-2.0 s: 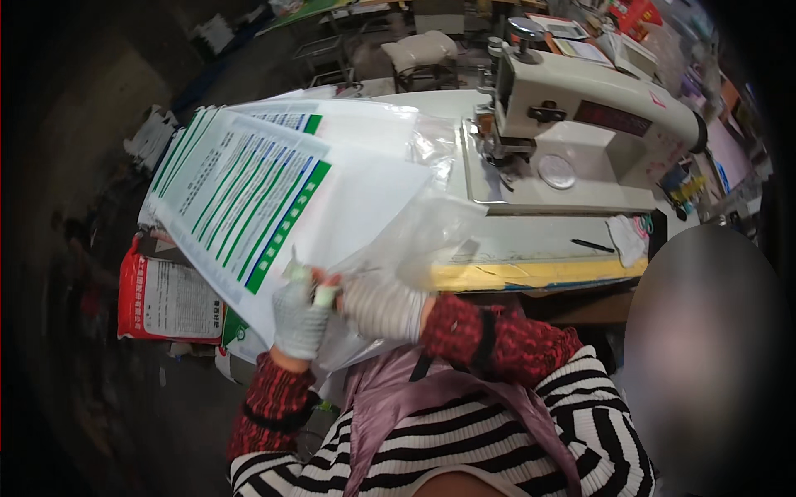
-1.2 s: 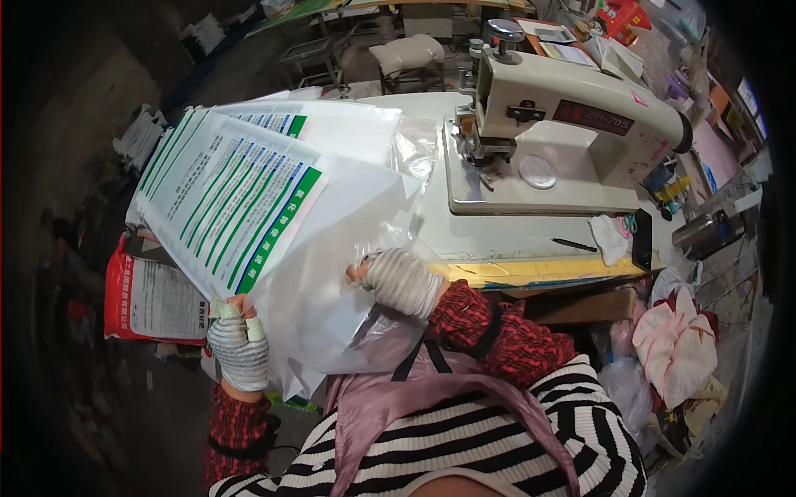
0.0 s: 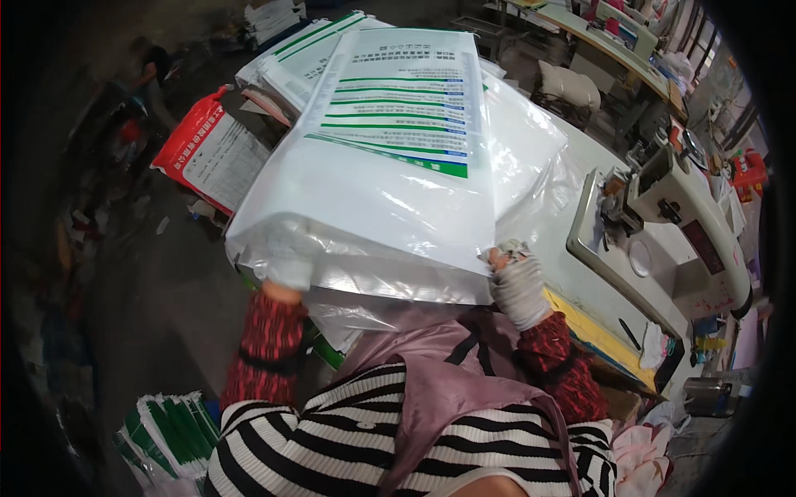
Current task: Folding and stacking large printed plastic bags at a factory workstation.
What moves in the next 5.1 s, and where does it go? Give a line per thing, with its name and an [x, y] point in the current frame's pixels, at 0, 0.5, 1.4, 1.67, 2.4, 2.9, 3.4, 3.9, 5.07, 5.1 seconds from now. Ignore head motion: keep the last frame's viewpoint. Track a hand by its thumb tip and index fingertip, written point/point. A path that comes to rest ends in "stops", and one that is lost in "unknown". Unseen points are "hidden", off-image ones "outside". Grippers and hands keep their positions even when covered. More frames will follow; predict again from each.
white and green printed plastic bag with clear liner: [383, 168] [402, 169] [506, 196] [514, 162] [538, 185] [544, 171] [548, 166] [550, 174] [543, 183] [540, 182]
left hand: [321, 227]/[313, 212] [279, 207]/[274, 199] [585, 207]/[574, 198] [566, 183]/[561, 179] [529, 327]/[538, 314] [541, 346]/[544, 340] [555, 331]/[551, 328] [562, 339]/[556, 335] [568, 234]/[571, 228] [564, 243]/[566, 235]
right hand: [500, 266]/[494, 264] [513, 278]/[507, 273] [537, 380]/[559, 355] [550, 340]/[560, 302] [568, 269]/[582, 239] [559, 268]/[569, 247] [561, 240]/[555, 239] [573, 258]/[583, 238] [553, 301]/[546, 286] [550, 303]/[541, 290]

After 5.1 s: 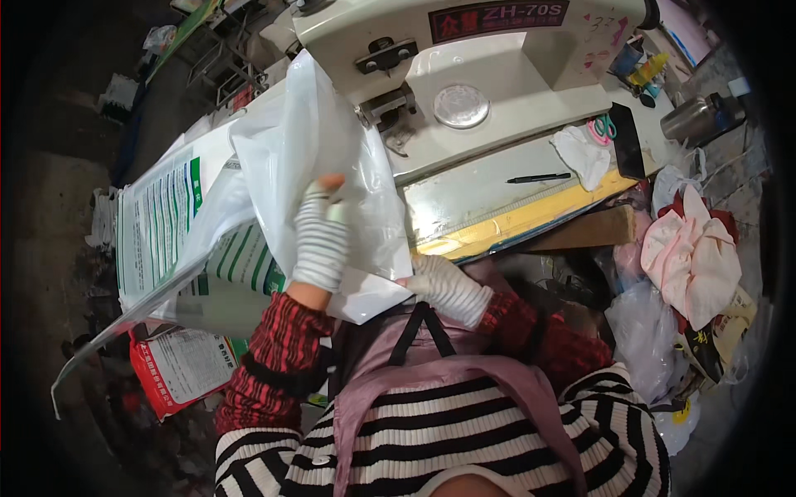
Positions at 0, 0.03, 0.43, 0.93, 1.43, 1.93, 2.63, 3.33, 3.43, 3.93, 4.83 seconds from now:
white and green printed plastic bag with clear liner: [267, 211] [266, 214] [253, 231] [244, 226] [244, 236] [243, 236] [251, 240] [235, 172] [229, 164] [216, 191] [217, 236]
left hand: [342, 206]/[343, 193] [350, 216]/[350, 200] [357, 263]/[356, 236] [330, 236]/[334, 188] [350, 267]/[359, 236] [367, 231]/[355, 216] [424, 309]/[410, 289] [376, 180]/[373, 177] [353, 159]/[355, 146] [295, 240]/[308, 229] [218, 334]/[231, 315]
right hand: [399, 272]/[388, 257] [397, 279]/[385, 268] [398, 285]/[389, 282] [391, 284]/[388, 279] [390, 290]/[387, 283] [388, 291]/[384, 280] [402, 236]/[400, 240] [389, 197]/[403, 213] [382, 198]/[393, 212] [314, 166]/[308, 159] [282, 388]/[261, 379]

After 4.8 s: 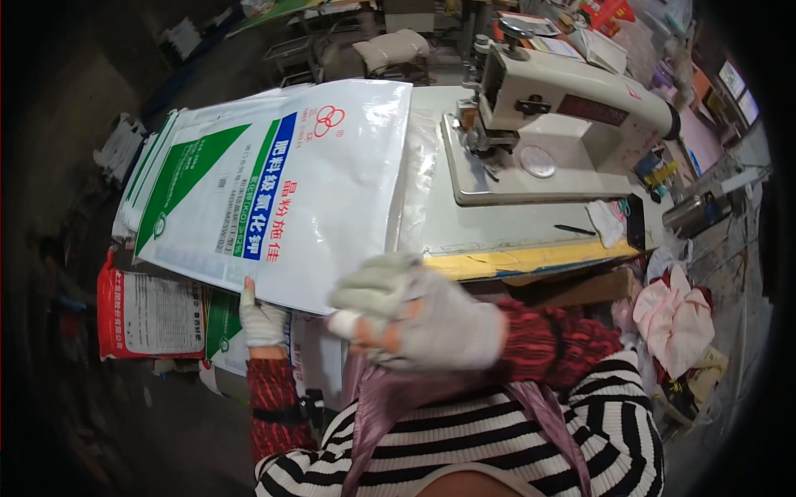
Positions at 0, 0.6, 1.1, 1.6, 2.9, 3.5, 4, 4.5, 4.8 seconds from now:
white and green printed plastic bag with clear liner: [274, 193] [269, 232] [272, 253] [275, 253] [255, 335] stops
white and green printed plastic bag with clear liner: [319, 128] [319, 128] [319, 128] [319, 128] [319, 128] [319, 128] [319, 128] [314, 163] [276, 180]
left hand: [248, 280]/[265, 269] [291, 352]/[304, 343] [292, 373]/[306, 368] [330, 385]/[329, 397] [324, 415]/[324, 416] [263, 358]/[259, 356] [398, 213]/[390, 202] [385, 206]/[379, 206] [323, 197]/[317, 201]
right hand: [370, 327]/[353, 310] [403, 230]/[395, 228] [437, 188]/[431, 183] [405, 211]/[410, 210] [363, 319]/[353, 310] [378, 321]/[376, 321] [429, 222]/[427, 225] [395, 207]/[401, 211] [406, 212]/[414, 222]

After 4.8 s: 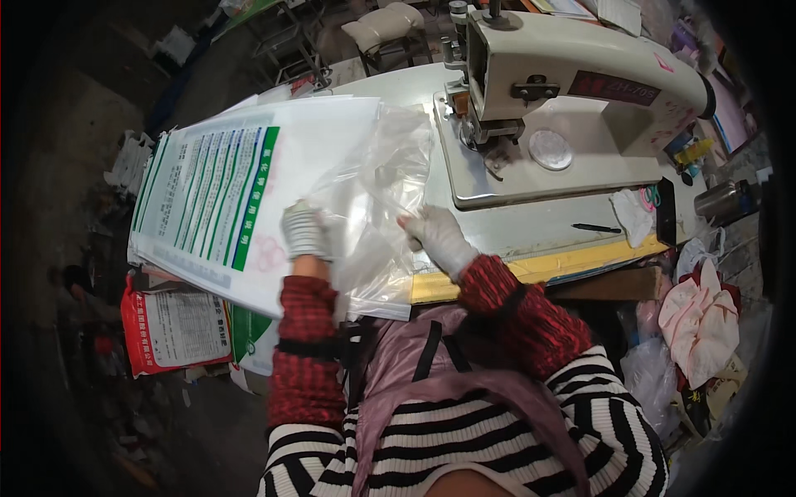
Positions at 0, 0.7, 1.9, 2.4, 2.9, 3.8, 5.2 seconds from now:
white and green printed plastic bag with clear liner: [267, 199] [299, 225] [287, 258] [273, 258] [280, 259] [357, 192] [356, 172]
left hand: [334, 198]/[329, 201] [276, 310]/[272, 310] [312, 393]/[297, 375] [250, 355]/[236, 342] [208, 372]/[205, 357] [404, 123]/[400, 114] [453, 211]/[456, 217]
right hand: [420, 215]/[429, 225] [430, 219]/[432, 202] [387, 232]/[384, 234] [403, 293]/[396, 292] [419, 286]/[419, 290] [501, 341]/[499, 311] [493, 216]/[496, 172]

